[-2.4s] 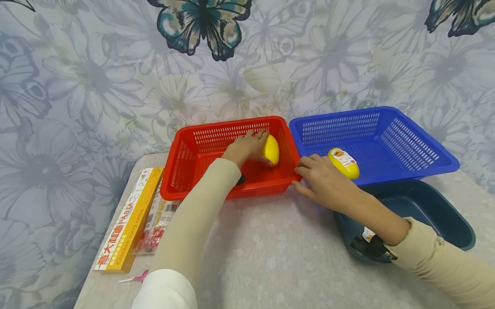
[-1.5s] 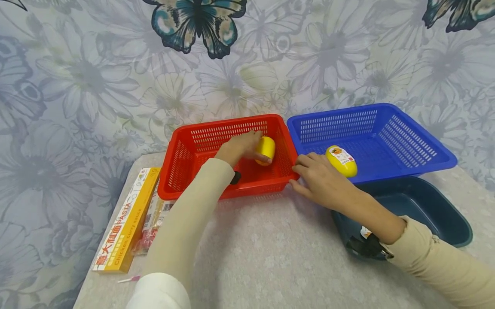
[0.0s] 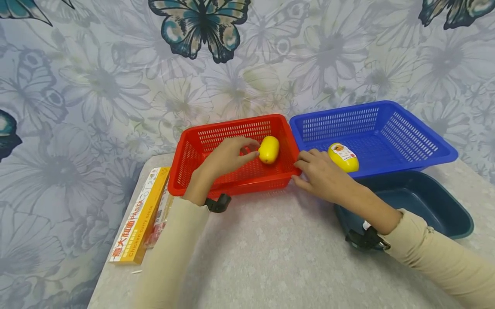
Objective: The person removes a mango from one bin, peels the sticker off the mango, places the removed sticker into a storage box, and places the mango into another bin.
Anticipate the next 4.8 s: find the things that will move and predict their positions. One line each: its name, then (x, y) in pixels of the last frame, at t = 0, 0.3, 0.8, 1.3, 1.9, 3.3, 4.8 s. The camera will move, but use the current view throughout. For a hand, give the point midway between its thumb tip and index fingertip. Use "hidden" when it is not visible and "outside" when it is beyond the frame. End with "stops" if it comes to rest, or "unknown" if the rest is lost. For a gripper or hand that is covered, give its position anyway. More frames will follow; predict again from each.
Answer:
left hand: (252, 152) (244, 158) (218, 169) (197, 178) (175, 183) (168, 186) (168, 187)
right hand: (287, 174) (287, 174) (287, 174) (287, 175) (288, 175) (309, 174) (369, 161)

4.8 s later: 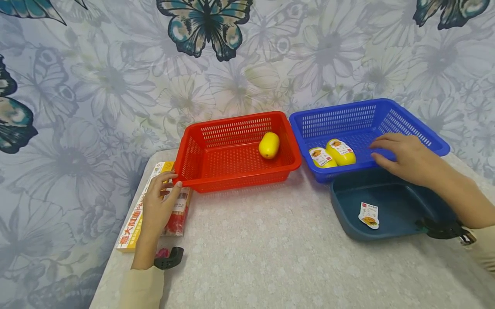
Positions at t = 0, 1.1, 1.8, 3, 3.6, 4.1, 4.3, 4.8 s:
left hand: (172, 178) (172, 178) (173, 178) (181, 175) (237, 159) (290, 147) (301, 140) (327, 125)
right hand: (364, 155) (414, 151) (430, 146) stops

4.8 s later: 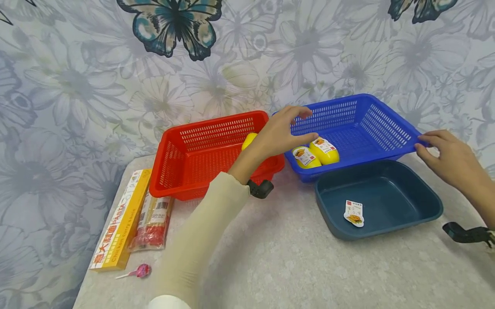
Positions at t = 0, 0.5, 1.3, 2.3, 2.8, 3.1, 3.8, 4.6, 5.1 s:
yellow mango: (324, 151) (324, 151) (324, 151) (333, 147) (331, 137) (323, 138) (310, 152) (295, 181) (284, 195)
white printed fruit sticker: (324, 145) (324, 145) (324, 145) (332, 140) (327, 130) (318, 131) (303, 145) (288, 175) (277, 189)
left hand: (307, 125) (319, 119) (328, 134) (327, 146) (324, 138) (317, 137) (303, 151) (288, 180) (277, 193)

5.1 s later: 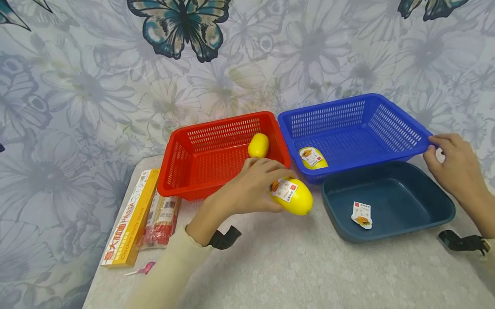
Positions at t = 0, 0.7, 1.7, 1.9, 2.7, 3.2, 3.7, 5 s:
yellow mango: (291, 196) (283, 221) (270, 241) (269, 241) (268, 238) (268, 238) (268, 238) hidden
white printed fruit sticker: (283, 190) (276, 216) (266, 233) stops
left hand: (284, 194) (276, 220) (263, 236) (262, 234) (251, 226) (259, 234) (259, 235) unknown
right hand: (425, 143) (426, 143) (426, 142) (426, 142) (429, 144) (359, 162) (292, 194) (264, 222)

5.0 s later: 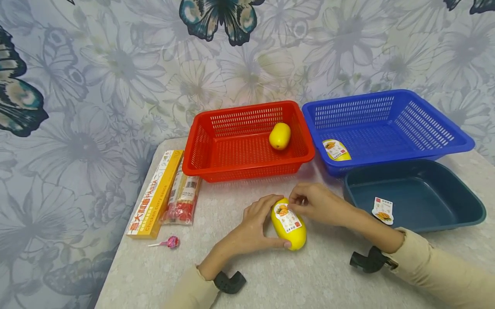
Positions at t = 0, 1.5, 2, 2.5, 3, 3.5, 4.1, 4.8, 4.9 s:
white printed fruit sticker: (287, 217) (338, 187) (377, 174) (416, 179) (417, 173) (401, 189) stops
right hand: (284, 208) (338, 178) (374, 168) (404, 169) (414, 169) (410, 168) (373, 161) (324, 159) (320, 159)

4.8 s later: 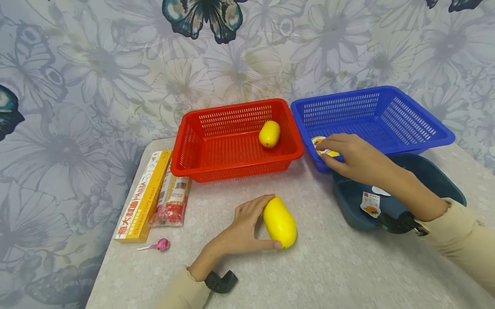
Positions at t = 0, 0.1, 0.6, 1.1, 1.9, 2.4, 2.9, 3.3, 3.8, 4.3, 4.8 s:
yellow mango: (279, 222) (280, 222) (280, 223) (280, 223) (276, 216) (257, 180) (245, 136) (237, 116) (242, 117) (245, 127) (248, 134)
left hand: (271, 219) (271, 219) (271, 220) (271, 220) (269, 214) (249, 179) (238, 132) (231, 112) (236, 113) (241, 122) (244, 131)
right hand: (313, 156) (308, 156) (294, 154) (287, 154) stops

